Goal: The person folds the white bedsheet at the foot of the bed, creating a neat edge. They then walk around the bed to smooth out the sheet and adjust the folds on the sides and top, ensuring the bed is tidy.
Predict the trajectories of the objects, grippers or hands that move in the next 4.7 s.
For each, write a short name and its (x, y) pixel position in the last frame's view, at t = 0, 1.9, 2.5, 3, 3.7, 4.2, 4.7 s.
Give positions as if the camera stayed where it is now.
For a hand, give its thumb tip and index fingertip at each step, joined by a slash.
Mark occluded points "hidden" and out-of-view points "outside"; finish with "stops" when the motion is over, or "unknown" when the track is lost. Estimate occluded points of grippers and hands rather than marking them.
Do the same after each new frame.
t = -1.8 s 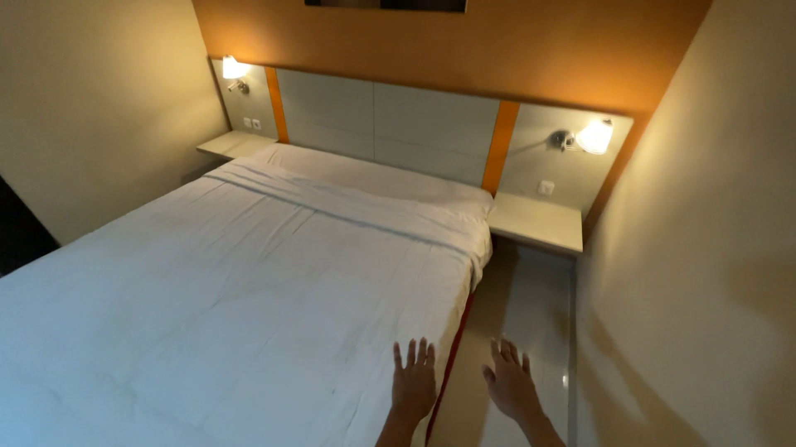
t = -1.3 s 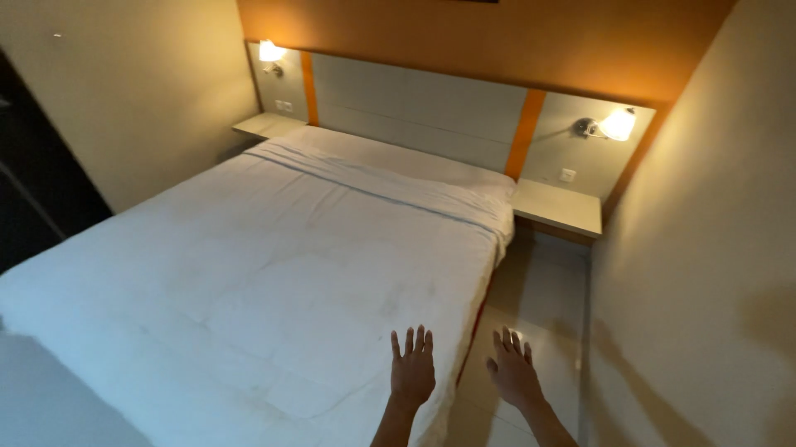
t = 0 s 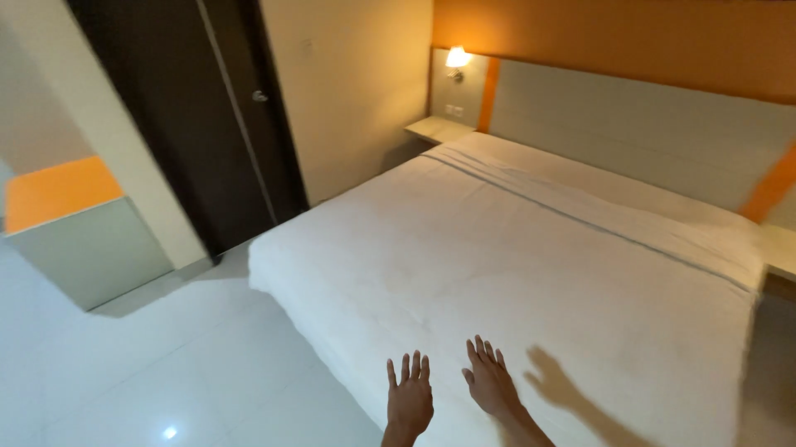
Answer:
left hand: (427, 388)/(422, 357) (220, 230)/(220, 217) (241, 212)/(249, 199) (269, 198)/(278, 188) (315, 171)/(324, 163) (346, 161)/(358, 157) (378, 145)/(387, 141)
right hand: (466, 369)/(471, 341) (243, 223)/(253, 209) (262, 209)/(275, 200) (288, 199)/(300, 190) (328, 181)/(340, 176) (361, 167)/(373, 164) (392, 145)/(403, 143)

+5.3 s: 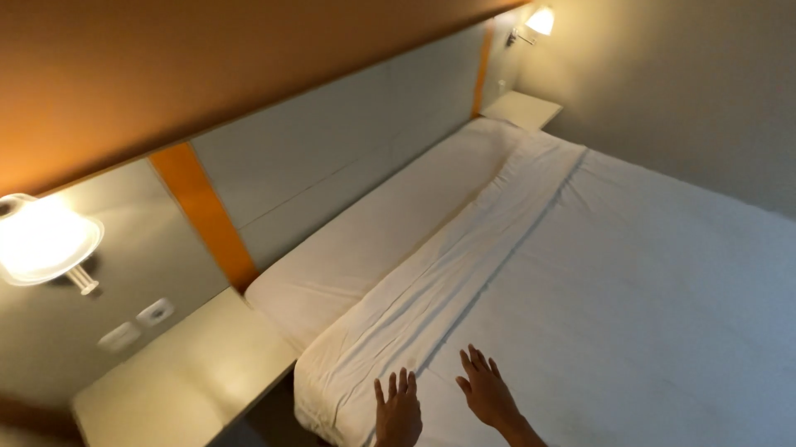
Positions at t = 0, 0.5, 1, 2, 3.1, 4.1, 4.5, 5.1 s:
left hand: (416, 405)/(409, 375) (414, 331)/(417, 312) (419, 300)/(430, 284) (447, 278)/(450, 263) (471, 298)/(469, 281) (469, 293)/(463, 275) (458, 295)/(453, 278) (470, 290)/(470, 277)
right hand: (458, 377)/(464, 351) (447, 329)/(460, 318) (445, 307)/(455, 295) (452, 281)/(456, 269) (471, 292)/(484, 280) (470, 293)/(480, 280) (471, 296)/(483, 284) (487, 294)/(502, 287)

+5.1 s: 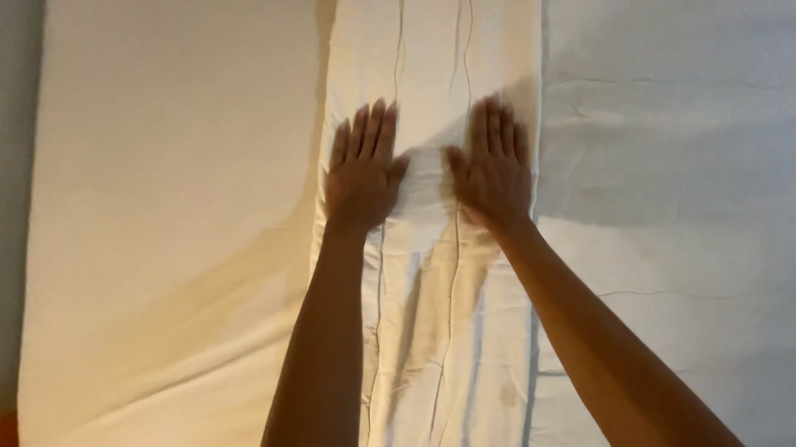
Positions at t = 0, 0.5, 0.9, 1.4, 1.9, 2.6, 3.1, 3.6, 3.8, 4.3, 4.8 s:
left hand: (401, 153)/(387, 106) (418, 184)/(413, 136) (372, 157)/(357, 111) (342, 206)/(328, 163) (323, 257)/(308, 221) (283, 314)/(252, 282) unknown
right hand: (447, 150)/(479, 106) (437, 179)/(471, 139) (440, 148)/(470, 110) (360, 198)/(381, 160) (348, 244)/(373, 211) (311, 294)/(340, 258) unknown

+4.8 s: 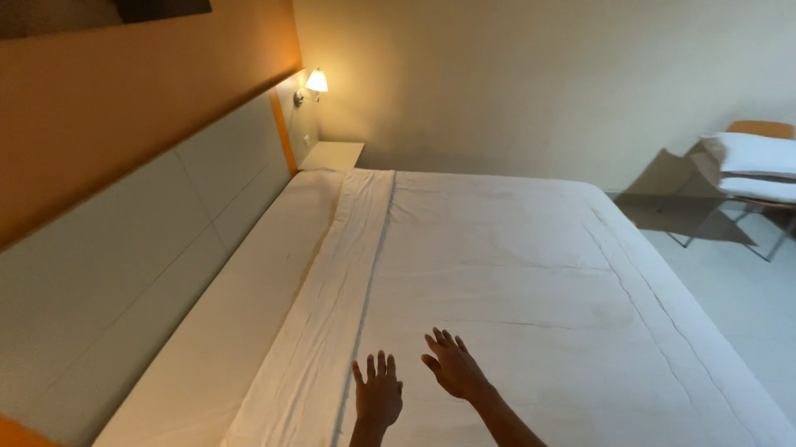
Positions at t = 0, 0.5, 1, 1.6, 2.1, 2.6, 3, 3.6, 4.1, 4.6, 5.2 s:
left hand: (399, 382)/(389, 355) (468, 446)/(445, 417) outside outside outside outside outside outside/(795, 276) (742, 225)/(722, 217) (712, 170)/(695, 163) (674, 144)/(659, 140)
right hand: (423, 355)/(428, 333) (484, 404)/(475, 378) outside/(534, 418) outside outside outside outside outside (762, 204)/(742, 194) (725, 155)/(709, 149) (679, 135)/(665, 133)

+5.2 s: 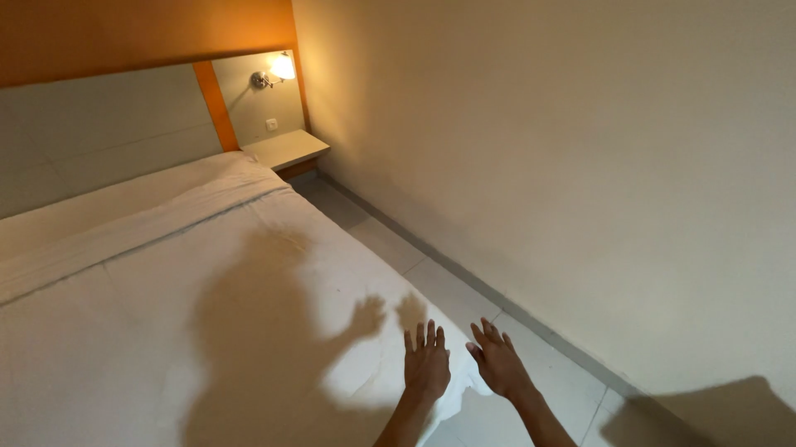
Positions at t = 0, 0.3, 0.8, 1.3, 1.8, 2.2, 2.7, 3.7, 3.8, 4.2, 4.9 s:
left hand: (447, 355)/(439, 330) (476, 304)/(468, 283) (512, 228)/(505, 213) (489, 192)/(476, 184) (427, 173)/(414, 167) (379, 159)/(365, 154) (336, 153)/(322, 150) (249, 133)/(236, 135) (242, 137)/(229, 139) (221, 167)/(210, 174) (197, 179)/(184, 182)
right hand: (469, 346)/(475, 327) (489, 296)/(490, 280) (528, 223)/(525, 213) (502, 186)/(495, 179) (438, 153)/(430, 149) (392, 134)/(385, 130) (337, 140)/(332, 139) (246, 122)/(236, 120) (238, 125)/(228, 124) (212, 153)/(202, 157) (190, 179)/(173, 178)

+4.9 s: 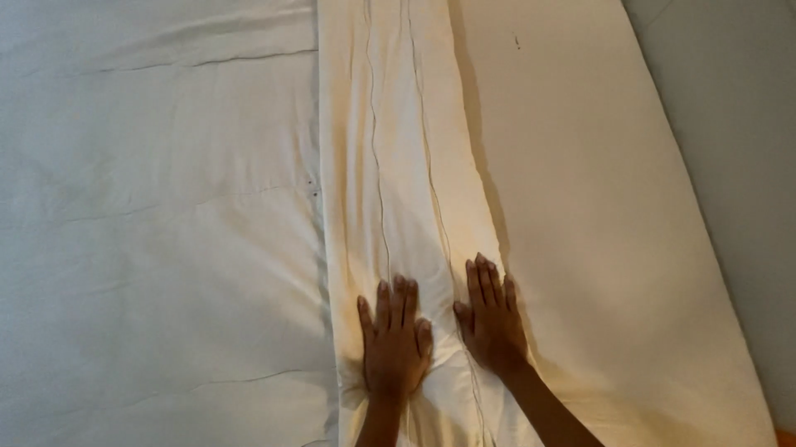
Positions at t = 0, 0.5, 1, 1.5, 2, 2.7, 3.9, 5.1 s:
white bedsheet: (249, 223) (243, 241) (261, 197) (314, 169) (314, 186) (326, 187) (310, 249) (308, 286)
left hand: (423, 322)/(409, 283) (425, 334)/(407, 295) (417, 237)/(405, 205) (406, 157)/(381, 122) (381, 118)/(372, 84) (372, 114)/(368, 84) (402, 178)/(392, 147) (440, 374)/(435, 320)
right hand: (457, 304)/(474, 263) (464, 327)/(481, 286) (463, 247)/(477, 210) (450, 158)/(474, 125) (404, 130)/(421, 84) (405, 118)/(403, 97) (431, 172)/(426, 146) (449, 363)/(488, 320)

